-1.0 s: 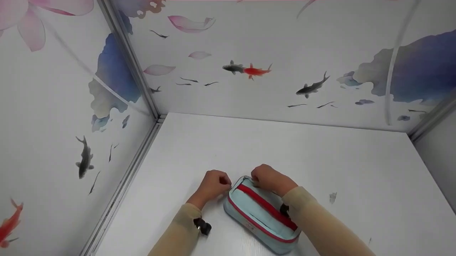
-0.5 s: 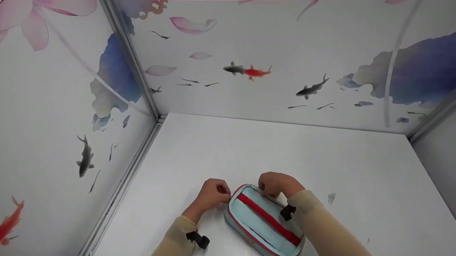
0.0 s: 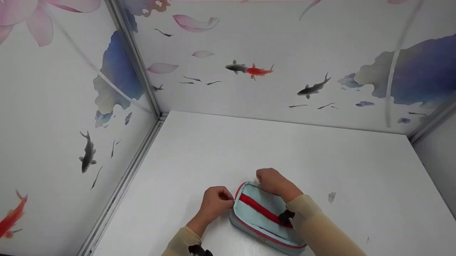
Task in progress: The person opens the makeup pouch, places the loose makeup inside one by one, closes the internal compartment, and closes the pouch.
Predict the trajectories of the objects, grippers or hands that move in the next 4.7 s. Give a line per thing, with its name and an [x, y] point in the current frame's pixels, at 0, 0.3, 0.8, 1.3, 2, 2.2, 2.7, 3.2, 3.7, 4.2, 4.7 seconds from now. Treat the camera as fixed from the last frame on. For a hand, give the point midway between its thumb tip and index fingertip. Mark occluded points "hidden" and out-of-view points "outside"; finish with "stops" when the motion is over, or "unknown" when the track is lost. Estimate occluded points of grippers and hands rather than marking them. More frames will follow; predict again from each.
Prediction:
left hand: [237, 201] [237, 201] [237, 203] [235, 202] [236, 194] [239, 192] [244, 188] [246, 186] [250, 184] [250, 191] [255, 191]
right hand: [264, 185] [264, 191] [267, 196] [260, 196] [261, 198] [261, 198] [259, 198] [262, 198] [261, 199] [260, 200] [258, 202]

